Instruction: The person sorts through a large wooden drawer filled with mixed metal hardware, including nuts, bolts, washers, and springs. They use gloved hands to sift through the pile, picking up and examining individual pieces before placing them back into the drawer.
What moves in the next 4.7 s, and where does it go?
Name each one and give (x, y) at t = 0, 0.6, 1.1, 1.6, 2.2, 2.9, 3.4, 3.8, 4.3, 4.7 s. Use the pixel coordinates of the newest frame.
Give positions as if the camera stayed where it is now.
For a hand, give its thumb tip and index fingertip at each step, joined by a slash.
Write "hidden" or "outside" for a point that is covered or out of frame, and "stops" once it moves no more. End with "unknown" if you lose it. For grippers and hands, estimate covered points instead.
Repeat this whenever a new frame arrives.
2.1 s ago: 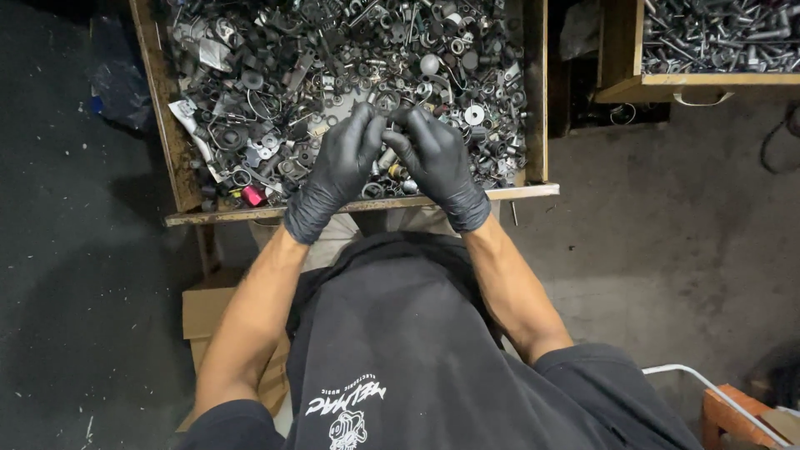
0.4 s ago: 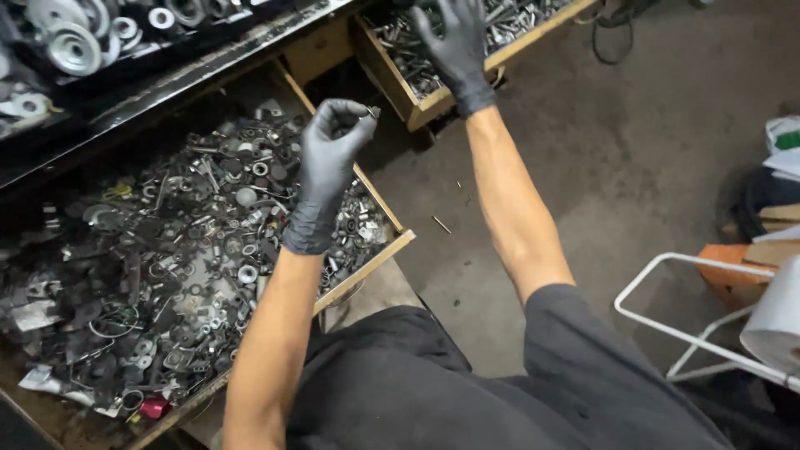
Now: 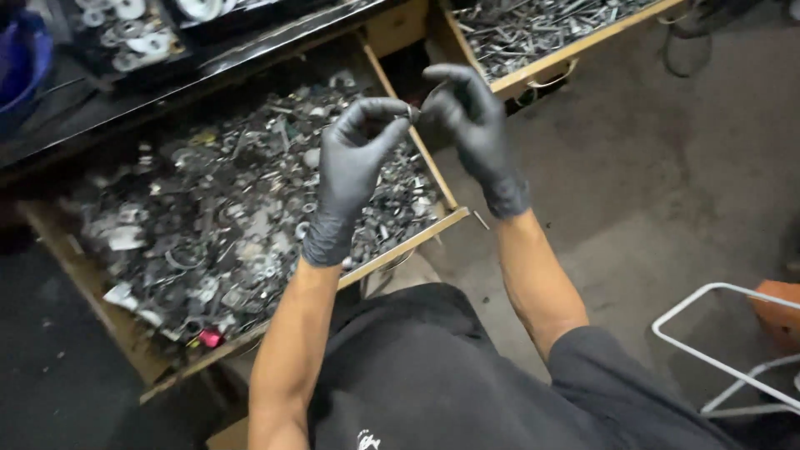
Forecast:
small screw with washer: (412, 114) (324, 221) (299, 239) (287, 252) (297, 250) (316, 243) (337, 241) (356, 236) (501, 219) hidden
left hand: (407, 123)/(404, 112) (324, 231)/(307, 223) (296, 255)/(298, 240) (272, 251)/(294, 265) (294, 263)/(283, 250) (316, 252)/(307, 240) (328, 256)/(325, 250) (353, 249)/(348, 230) (433, 269)/(444, 238) (416, 284)/(423, 252)
right hand: (434, 98)/(431, 76) (329, 220)/(332, 196) (309, 247)/(310, 234) (297, 251)/(290, 259) (310, 247)/(309, 214) (327, 248)/(328, 229) (345, 243)/(350, 228) (365, 235)/(364, 221) (506, 216)/(511, 214) (557, 217)/(551, 206)

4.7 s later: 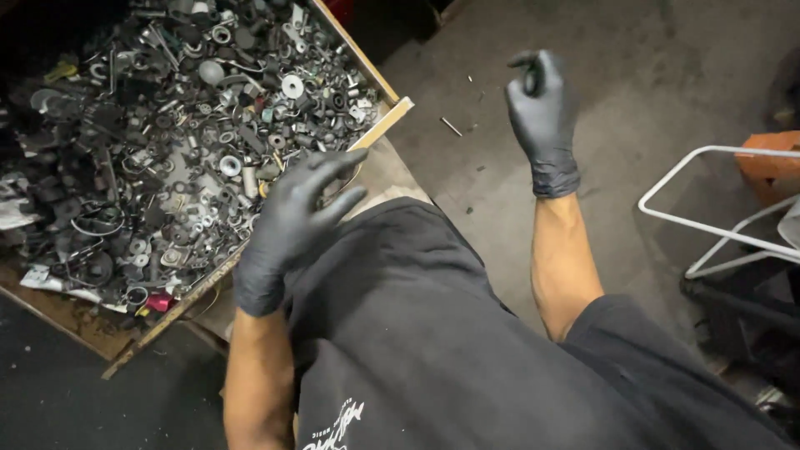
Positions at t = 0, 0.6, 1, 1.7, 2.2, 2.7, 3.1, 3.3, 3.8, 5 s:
left hand: (362, 191)/(363, 151) (256, 206)/(233, 191) (253, 231)/(245, 255) (204, 238)/(189, 234) (222, 219)/(180, 185) (155, 208)/(158, 203) (196, 248)/(175, 248) (211, 266)/(178, 263) (229, 236)/(200, 205) (142, 222)/(149, 224)
right hand: (522, 85)/(513, 71) (344, 89)/(321, 87) (198, 184)/(163, 176) (208, 184)/(184, 181) (174, 206)/(130, 163) (210, 151)/(185, 132) (192, 228)/(173, 234) (235, 228)/(228, 223) (200, 168)/(162, 177) (217, 184)/(197, 187)

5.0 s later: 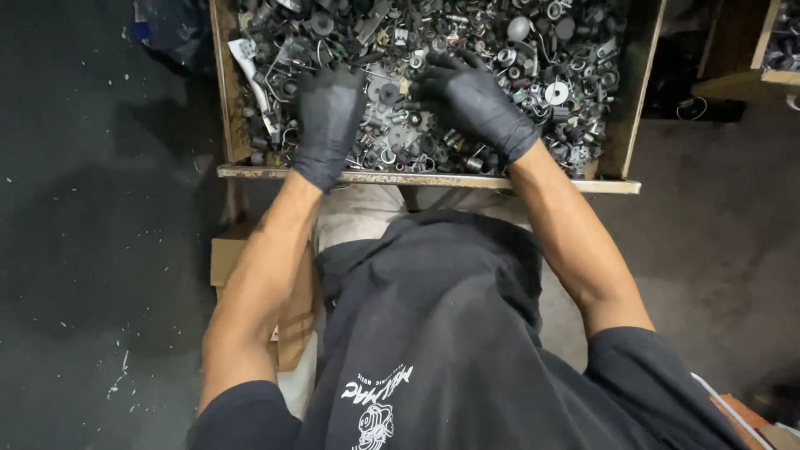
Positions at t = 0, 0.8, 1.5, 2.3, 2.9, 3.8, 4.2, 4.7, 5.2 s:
square metal bracket: hidden (437, 88) hidden hidden (443, 61) (499, 1) stops
left hand: (343, 82)/(346, 89) (361, 104)/(370, 114) (410, 58)/(416, 58) (434, 76)/(442, 57) (438, 60)/(430, 46) (408, 133)/(389, 121) (502, 37)/outside (476, 133)/(491, 102) (424, 131)/(376, 97)
right hand: (425, 108)/(410, 96) (477, 103)/(462, 86) (506, 116)/(500, 106) (522, 74)/(505, 90) (511, 80)/(500, 78) (533, 75)/(510, 90) (538, 79)/(513, 95) (537, 74)/(505, 88) (521, 71)/(497, 86)

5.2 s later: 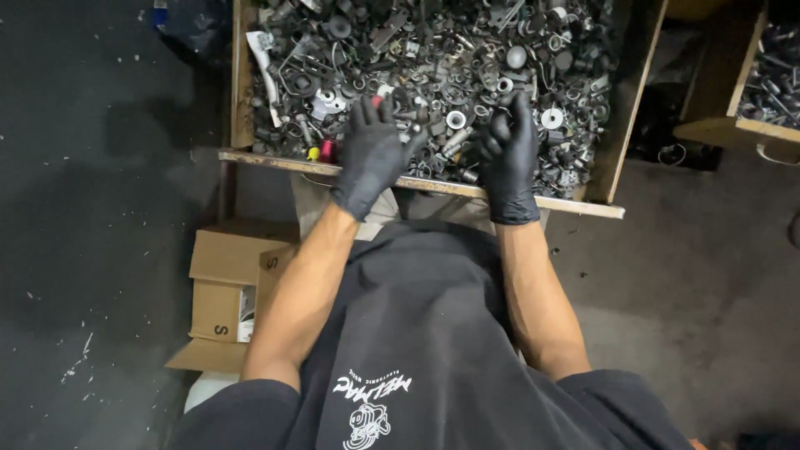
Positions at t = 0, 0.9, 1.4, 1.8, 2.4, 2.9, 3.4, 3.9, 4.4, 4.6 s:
handful of metal bolts: hidden hidden hidden (465, 108) (515, 113) (516, 113) (469, 115) (460, 124) stops
pink plastic cap: (328, 150) (328, 150) (328, 150) (328, 150) (328, 150) (343, 144) (354, 141) (361, 138) stops
left hand: (427, 140)/(384, 103) (364, 107)/(363, 54) (405, 91)/(407, 67) (417, 156)/(379, 123) (455, 181)/(474, 181) (381, 130)/(378, 142) (386, 112)/(388, 114) (366, 147)/(358, 140) (356, 124)/(370, 131) (377, 136)/(372, 133)
right hand: (523, 92)/(499, 103) (503, 98)/(479, 105) (479, 90)/(465, 95) (506, 81)/(462, 70) (557, 89)/(528, 77) (542, 86)/(515, 98) (494, 85)/(460, 92) (462, 92)/(452, 87) (475, 90)/(461, 90) (466, 93)/(460, 96)

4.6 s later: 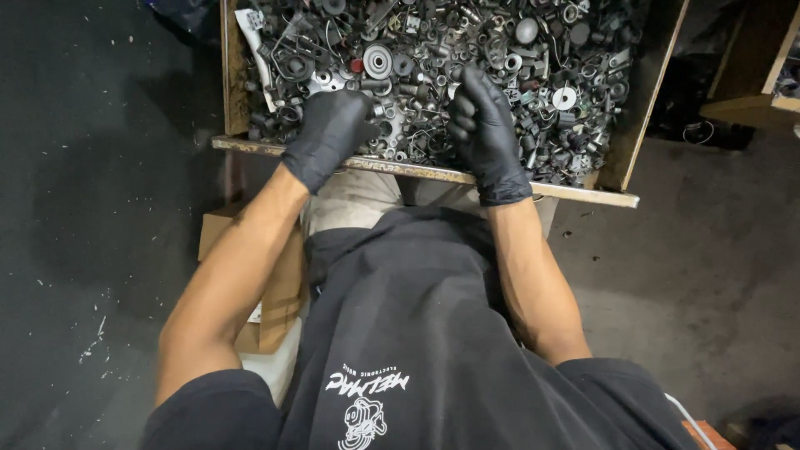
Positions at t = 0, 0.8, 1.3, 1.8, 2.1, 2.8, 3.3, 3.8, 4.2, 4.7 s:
handful of metal bolts: (459, 113) (457, 121) (460, 117) (464, 112) (466, 110) hidden hidden (478, 106) (474, 108) (487, 112)
pink plastic cap: (355, 121) (356, 115) (356, 115) (356, 115) (356, 115) (356, 115) hidden hidden hidden (379, 124)
left hand: (375, 120)/(370, 116) (432, 117)/(425, 110) (468, 121)/(475, 107) (369, 123)/(369, 134) (375, 119)/(373, 132) (380, 109)/(357, 111) (413, 111)/(392, 107) (422, 89)/(421, 73) (451, 104)/(450, 62) (391, 133)/(357, 125)
right hand: (467, 75)/(461, 77) (455, 83)/(450, 73) (485, 72)/(453, 76) (497, 66)/(483, 104) (487, 71)/(458, 93) (531, 69)/(513, 107) (533, 71)/(514, 114) (512, 70)/(483, 76) (514, 66)/(464, 69) (508, 72)/(496, 76)

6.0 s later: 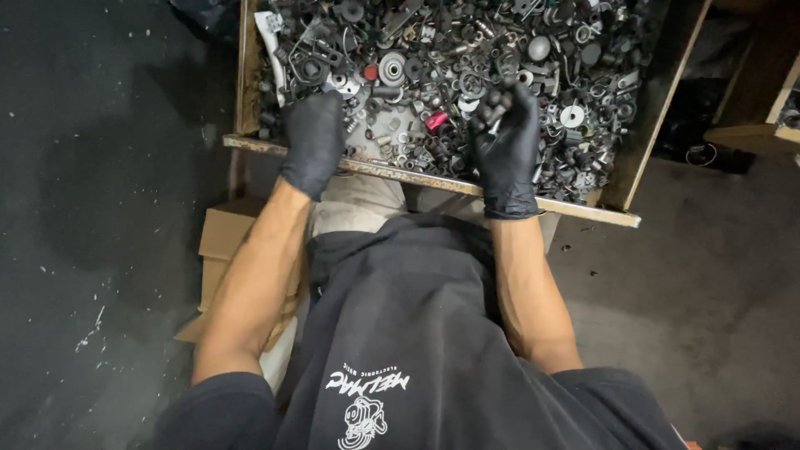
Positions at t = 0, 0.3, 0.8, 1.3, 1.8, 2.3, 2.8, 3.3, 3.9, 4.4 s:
handful of metal bolts: (494, 122) (474, 127) (489, 129) (484, 131) (481, 134) (480, 132) (447, 141) (497, 134) hidden hidden
left hand: (328, 112)/(345, 115) (366, 117)/(363, 104) (402, 111)/(408, 103) (375, 133)/(377, 135) (363, 119)/(370, 108) (359, 108)/(359, 95) (370, 115)/(337, 90) (476, 167)/(430, 125) (390, 144)/(356, 151) (369, 110)/(337, 71)
right hand: (516, 86)/(506, 85) (485, 89)/(470, 84) (507, 80)/(493, 90) (499, 79)/(484, 91) (493, 82)/(477, 93) (489, 84)/(473, 93) (458, 95)/(443, 111) (525, 83)/(506, 106) (527, 80)/(510, 115) (532, 81)/(519, 116)

